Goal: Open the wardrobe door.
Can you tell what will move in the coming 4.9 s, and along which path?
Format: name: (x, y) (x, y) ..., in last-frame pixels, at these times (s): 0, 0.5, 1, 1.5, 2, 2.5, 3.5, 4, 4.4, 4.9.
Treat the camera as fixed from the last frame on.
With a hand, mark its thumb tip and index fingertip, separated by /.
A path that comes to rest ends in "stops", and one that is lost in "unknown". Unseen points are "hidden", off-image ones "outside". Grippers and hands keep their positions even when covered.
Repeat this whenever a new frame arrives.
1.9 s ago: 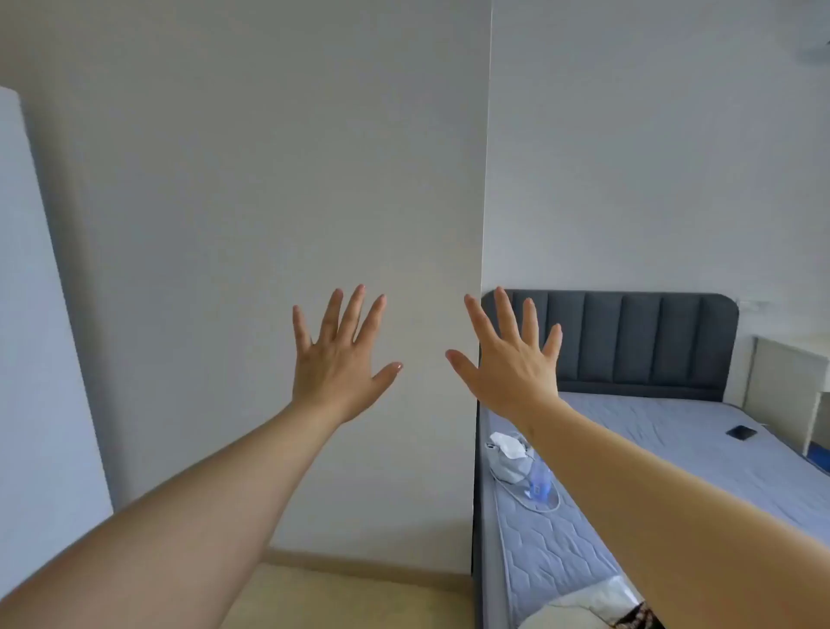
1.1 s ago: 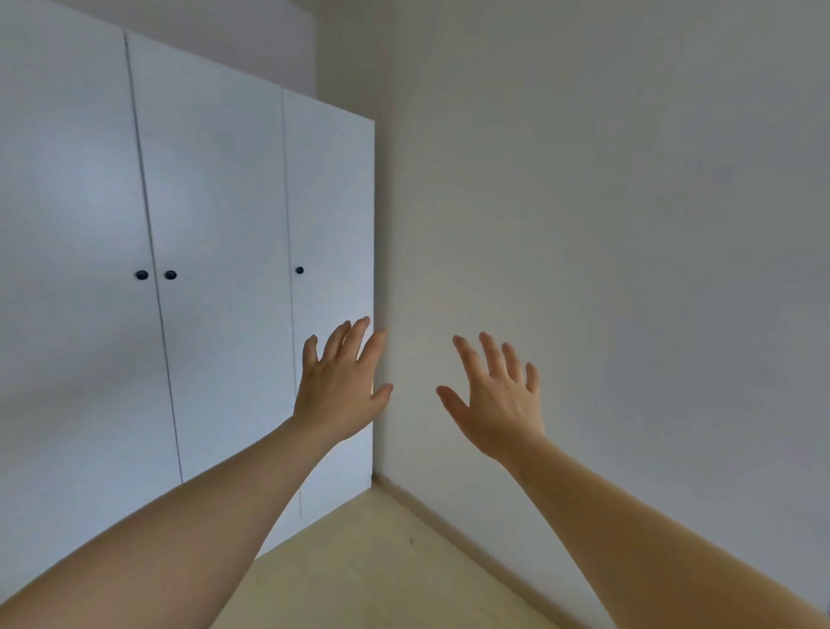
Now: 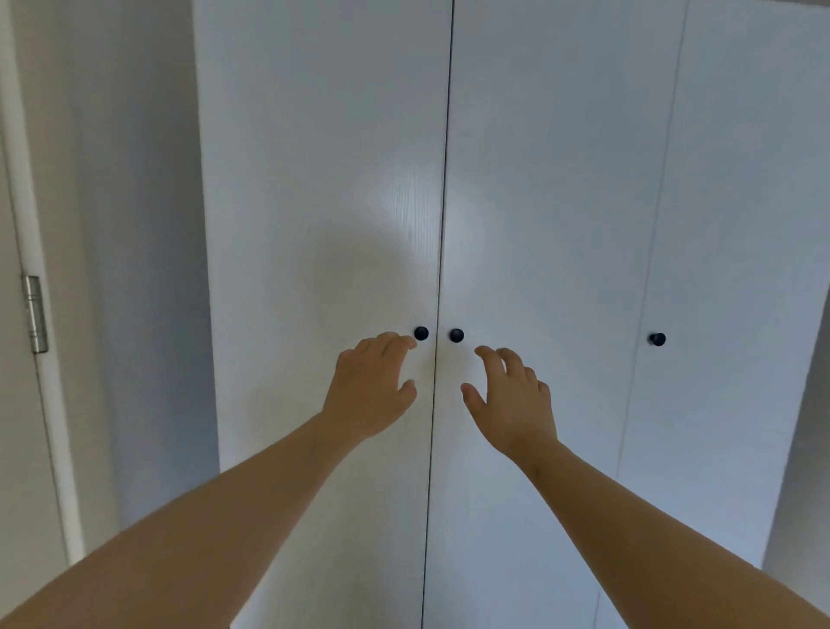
white wardrobe door, hinged on its right: (545, 324) (545, 324) (546, 328) (586, 342) (665, 367) (691, 358) stops
white wardrobe door, hinged on its left: (324, 311) (324, 311) (324, 311) (324, 311) (324, 311) (324, 311) (324, 311) (324, 315) (336, 344) (240, 351)
left hand: (409, 371)/(412, 334) (420, 347)/(424, 310) (424, 357)/(427, 319) (514, 389)/(531, 371) (743, 456)/(774, 435) (745, 466)/(762, 447) (418, 347)/(419, 328) (424, 343)/(422, 334) (407, 366)/(402, 361) (264, 415)/(240, 389)
right hand: (464, 379)/(478, 342) (444, 332)/(455, 316) (454, 332)/(452, 336) (559, 364)/(557, 382) outside/(810, 441) outside/(813, 461) (454, 365)/(445, 358) (450, 371)/(443, 364) (417, 401)/(409, 394) (307, 421)/(299, 418)

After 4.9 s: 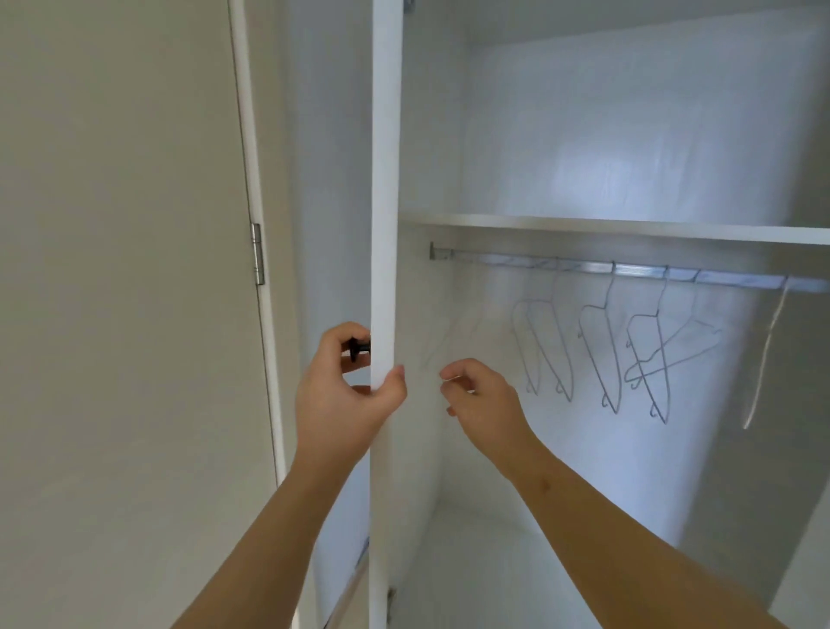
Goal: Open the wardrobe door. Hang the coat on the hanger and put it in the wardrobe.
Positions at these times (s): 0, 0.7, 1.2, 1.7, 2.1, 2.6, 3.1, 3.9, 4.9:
white wardrobe door, hinged on its left: (385, 298) (230, 319) (214, 345) (214, 345) (214, 345) hidden hidden hidden hidden
left hand: (400, 366)/(378, 336) (218, 339)/(202, 330) (169, 402)/(144, 386) outside unknown
right hand: (445, 381)/(436, 376) (302, 390)/(293, 382) (272, 429)/(264, 419) outside unknown

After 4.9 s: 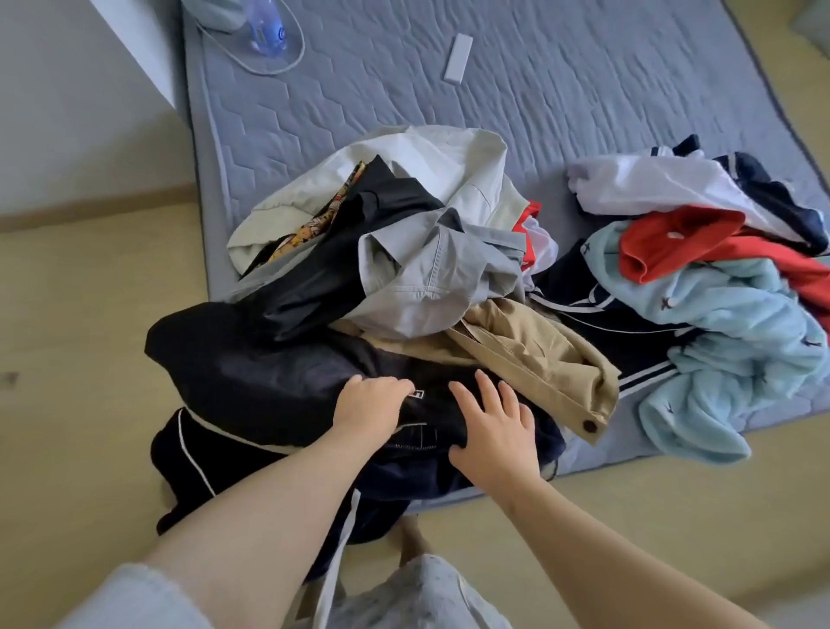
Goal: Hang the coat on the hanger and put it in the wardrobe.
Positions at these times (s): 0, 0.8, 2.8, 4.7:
tan and black coat: (383, 383) (261, 225) outside outside

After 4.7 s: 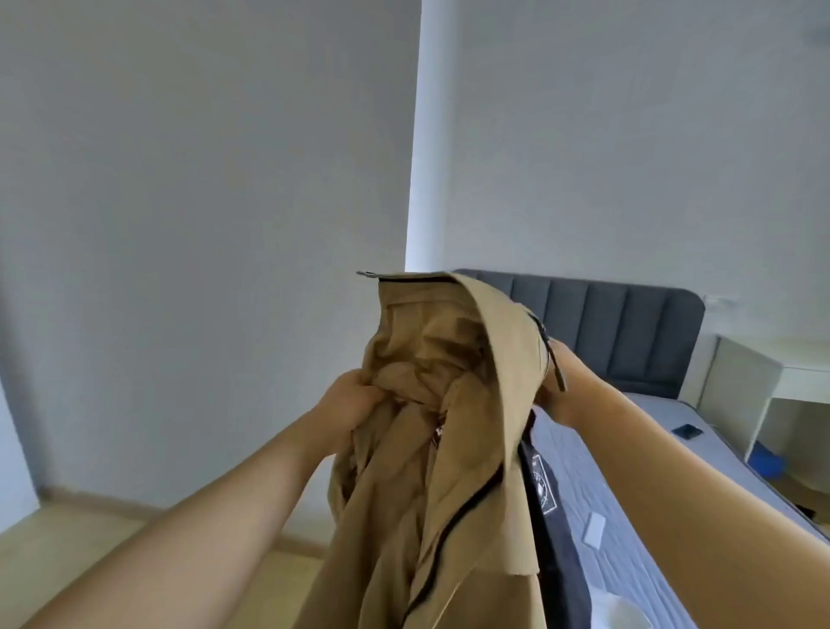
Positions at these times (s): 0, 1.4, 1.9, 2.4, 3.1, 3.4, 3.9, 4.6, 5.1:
tan and black coat: (447, 460) outside outside outside outside outside outside outside outside
left hand: (398, 382)/(403, 386) outside outside outside outside outside outside unknown
right hand: (516, 345)/(499, 343) outside outside outside outside outside outside outside outside

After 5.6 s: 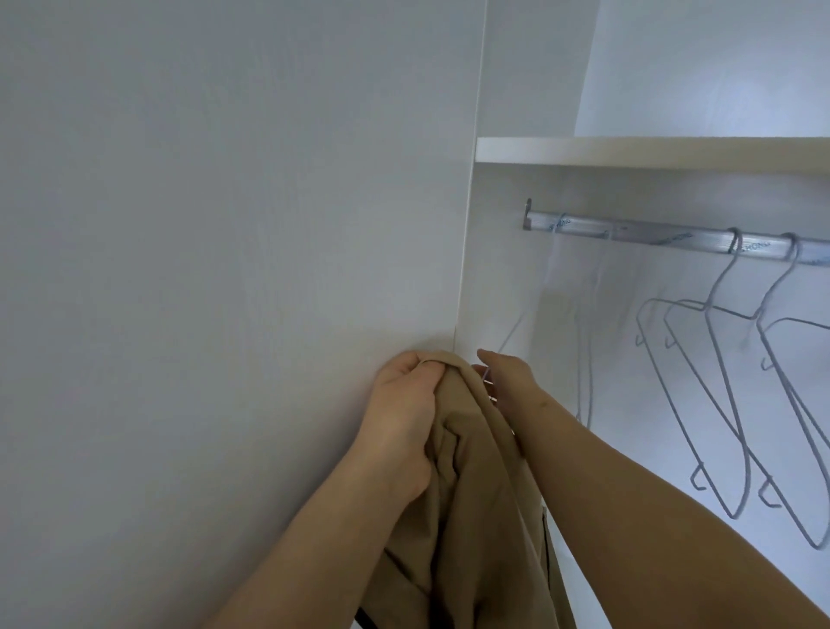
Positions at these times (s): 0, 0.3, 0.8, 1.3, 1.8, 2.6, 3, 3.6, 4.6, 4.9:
tan and black coat: (467, 512) (470, 526) outside outside outside outside outside outside outside outside
white wire hanger: (521, 322) (541, 321) (557, 363) outside outside outside outside outside outside outside
left hand: (439, 359)/(462, 362) (437, 363)/(457, 362) (480, 392)/(495, 402) (608, 429)/(670, 511) outside outside/(633, 615) (669, 549)/(680, 579) (737, 438)/(724, 446) (640, 497)/(645, 497) (631, 508)/(636, 503)
right hand: (476, 356)/(474, 361) (526, 334)/(508, 339) (574, 394)/(557, 417) outside outside outside outside outside outside outside

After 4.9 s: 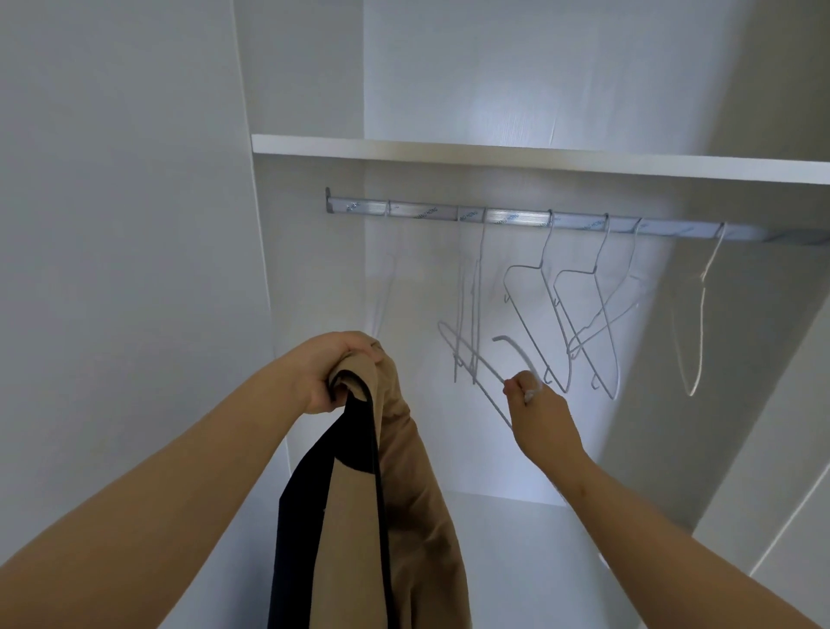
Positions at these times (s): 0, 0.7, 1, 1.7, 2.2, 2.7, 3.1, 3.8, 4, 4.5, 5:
tan and black coat: (367, 499) (363, 498) (347, 491) (354, 490) (377, 491) (401, 481) (390, 465) (428, 476) (450, 485) (524, 503) (531, 505)
white wire hanger: (506, 402) (522, 376) (510, 428) (488, 481) (454, 452) (504, 455) (490, 437) (465, 401) (472, 408) (532, 355) (555, 365)
left hand: (380, 364)/(379, 358) (379, 357)/(379, 351) (338, 333)/(342, 332) (375, 349)/(388, 334) (360, 386)/(372, 374) (459, 398)/(453, 356) (437, 364)/(431, 327) (424, 344)/(382, 333) (411, 363)/(383, 370) (477, 356)/(480, 338) (516, 358)/(508, 337)
right hand: (510, 378)/(510, 401) (534, 379)/(526, 399) (548, 375)/(544, 392) (463, 417)/(455, 379) (438, 384)/(456, 388) (463, 385)/(450, 380) (490, 470)/(468, 421) (568, 397)/(572, 415) (591, 379)/(602, 403) (541, 371)/(539, 402) (589, 391)/(605, 412)

